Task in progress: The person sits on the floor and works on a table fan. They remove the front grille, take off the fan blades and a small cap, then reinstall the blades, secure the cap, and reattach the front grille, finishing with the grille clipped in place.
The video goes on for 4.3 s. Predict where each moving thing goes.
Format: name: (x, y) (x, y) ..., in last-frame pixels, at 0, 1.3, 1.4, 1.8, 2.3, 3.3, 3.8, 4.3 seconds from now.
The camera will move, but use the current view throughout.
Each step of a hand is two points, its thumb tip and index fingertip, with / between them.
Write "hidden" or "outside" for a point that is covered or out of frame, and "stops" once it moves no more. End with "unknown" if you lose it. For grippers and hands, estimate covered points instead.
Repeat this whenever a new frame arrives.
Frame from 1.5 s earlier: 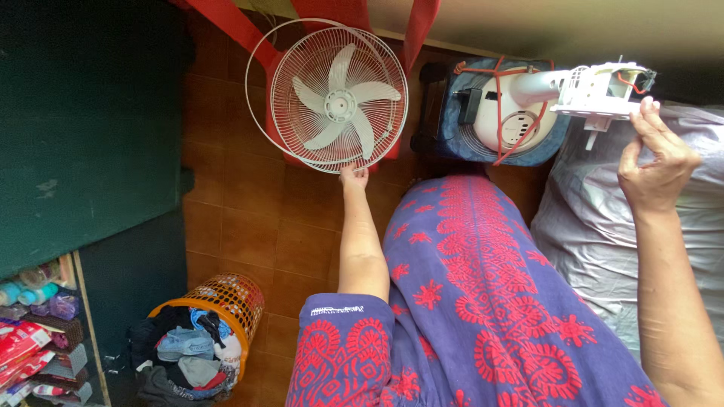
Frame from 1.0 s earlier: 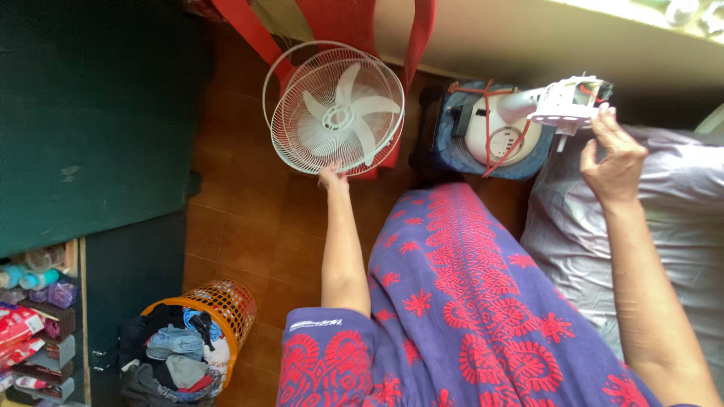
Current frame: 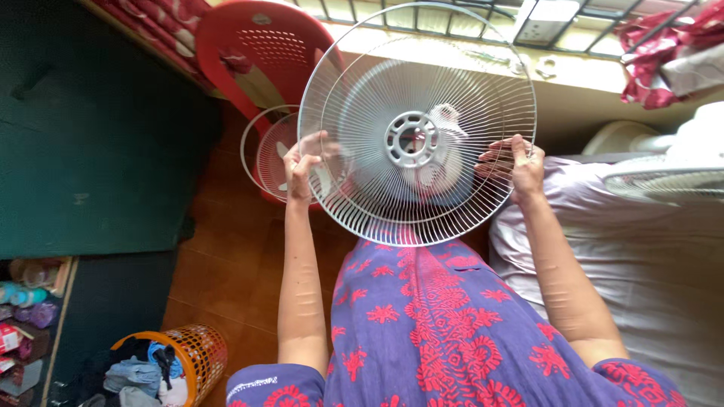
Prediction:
white wire rear fan grille: (414, 131) (450, 145) (453, 148) (454, 153) (442, 165) (447, 157) (441, 149) (442, 149)
left hand: (315, 159)/(325, 133) (369, 136)/(372, 134) (371, 132)/(376, 127) (375, 131)/(375, 124) (371, 147)/(371, 137) (372, 142)/(378, 132) (367, 135)/(371, 126) (367, 138)/(372, 128)
right hand: (518, 133)/(495, 146) (544, 144)/(536, 142) (549, 145)/(534, 152) (556, 148)/(542, 147) (535, 165)/(527, 161) (533, 159)/(529, 152) (525, 145)/(519, 139) (528, 147)/(522, 140)

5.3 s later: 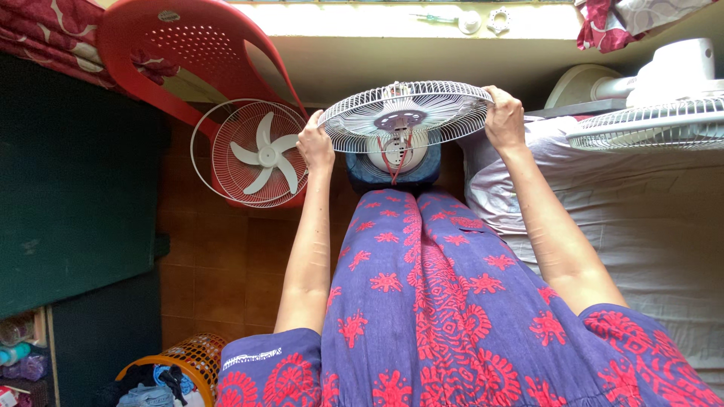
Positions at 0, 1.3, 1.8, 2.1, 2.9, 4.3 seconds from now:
left hand: (320, 120)/(319, 110) (328, 125)/(299, 117) (389, 142)/(388, 115) (389, 133)/(390, 113) (391, 128)/(396, 111) (395, 121)/(398, 124)
right hand: (490, 98)/(484, 87) (464, 80)/(443, 78) (463, 85)/(447, 80) (460, 86)/(447, 82) (460, 84)/(445, 81) (460, 92)/(438, 86)

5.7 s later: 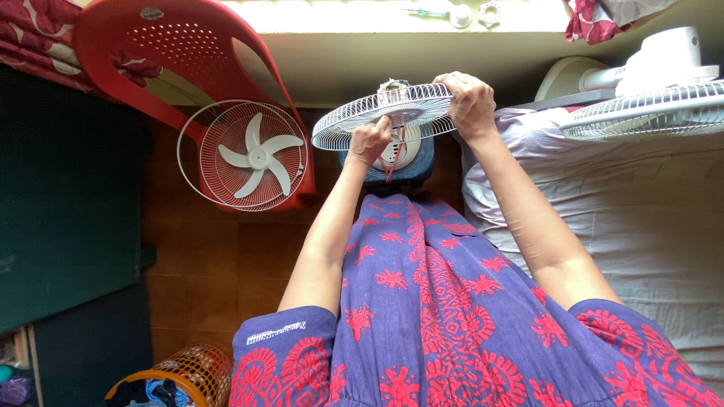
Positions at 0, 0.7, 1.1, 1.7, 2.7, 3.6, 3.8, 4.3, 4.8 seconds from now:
left hand: (386, 120)/(388, 117) (383, 121)/(386, 115) (374, 139)/(376, 118) (379, 135)/(384, 108) (385, 127)/(390, 111) (388, 120)/(392, 116) (387, 120)/(392, 116) (385, 124)/(389, 121) (381, 139)/(384, 137)
right hand: (455, 84)/(438, 81) (449, 79)/(433, 78) (452, 82)/(436, 77) (453, 79)/(437, 76) (451, 81)/(436, 80) (475, 88)/(470, 81) (462, 94)/(472, 72) (506, 74)/(514, 52) (490, 65)/(498, 47)

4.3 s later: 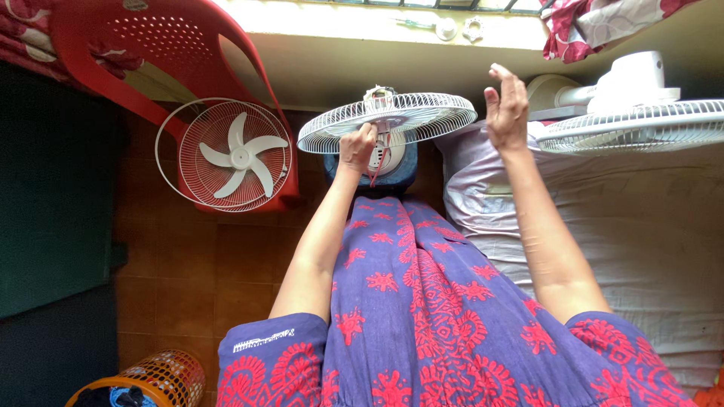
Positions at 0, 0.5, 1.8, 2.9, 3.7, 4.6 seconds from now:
white wire rear fan grille: (386, 121) (381, 133) (377, 136) (393, 121) (389, 131) (391, 134)
white plastic ring lock nut: (473, 29) (473, 29) (455, 90) (417, 143) (389, 144) (390, 144)
left hand: (370, 130)/(374, 127) (366, 145)/(368, 142) (363, 148)/(364, 149) (377, 126)/(378, 127) (370, 142)/(373, 139) (371, 145)/(376, 141)
right hand: (487, 87)/(495, 67) (473, 78)/(480, 61) (479, 96)/(450, 81) (408, 157)/(426, 130) (375, 150)/(399, 141) (378, 147)/(401, 141)

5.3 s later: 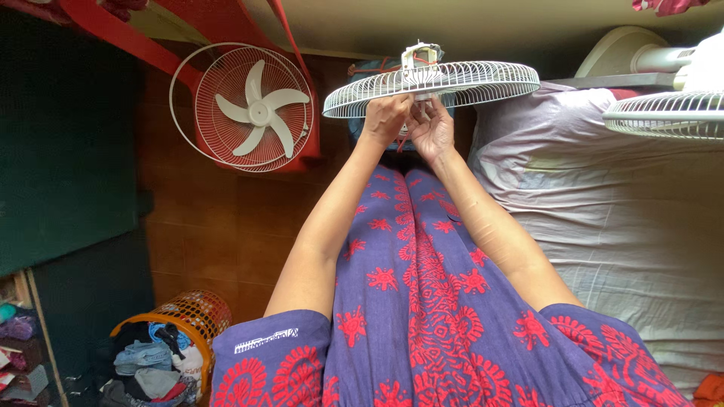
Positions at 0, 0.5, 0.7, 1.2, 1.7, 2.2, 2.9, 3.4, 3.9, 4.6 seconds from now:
left hand: (404, 103)/(410, 97) (409, 98)/(411, 98) (408, 99)/(413, 94) (410, 95)/(412, 95) (410, 96)/(413, 95) (410, 94)/(413, 95) (413, 87)/(414, 90) stops
right hand: (434, 94)/(422, 94) (436, 91)/(426, 88) (441, 87)/(419, 90) (442, 81)/(422, 85) (438, 83)/(430, 84) (439, 79)/(426, 79) (441, 80)/(423, 79) (437, 78)/(419, 82) (428, 75)/(430, 81) (429, 75)/(426, 83)

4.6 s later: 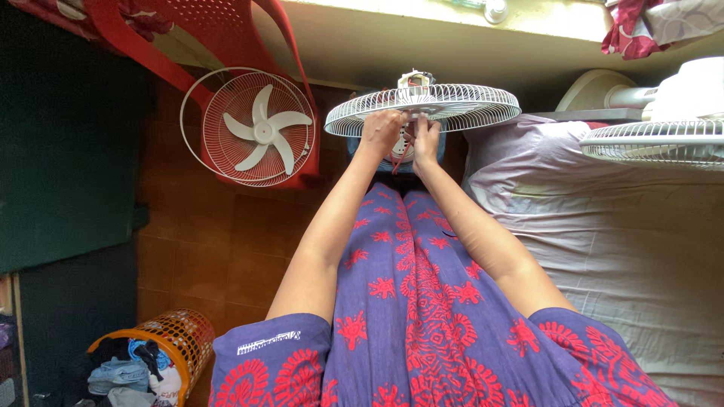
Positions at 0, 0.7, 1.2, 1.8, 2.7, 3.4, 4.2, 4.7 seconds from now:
right hand: (423, 105)/(421, 113) (431, 107)/(430, 116) (422, 110)/(432, 112) (421, 101)/(430, 105) (418, 105)/(433, 105) (416, 104)/(431, 107) (420, 103)/(430, 104) (413, 99)/(434, 97)

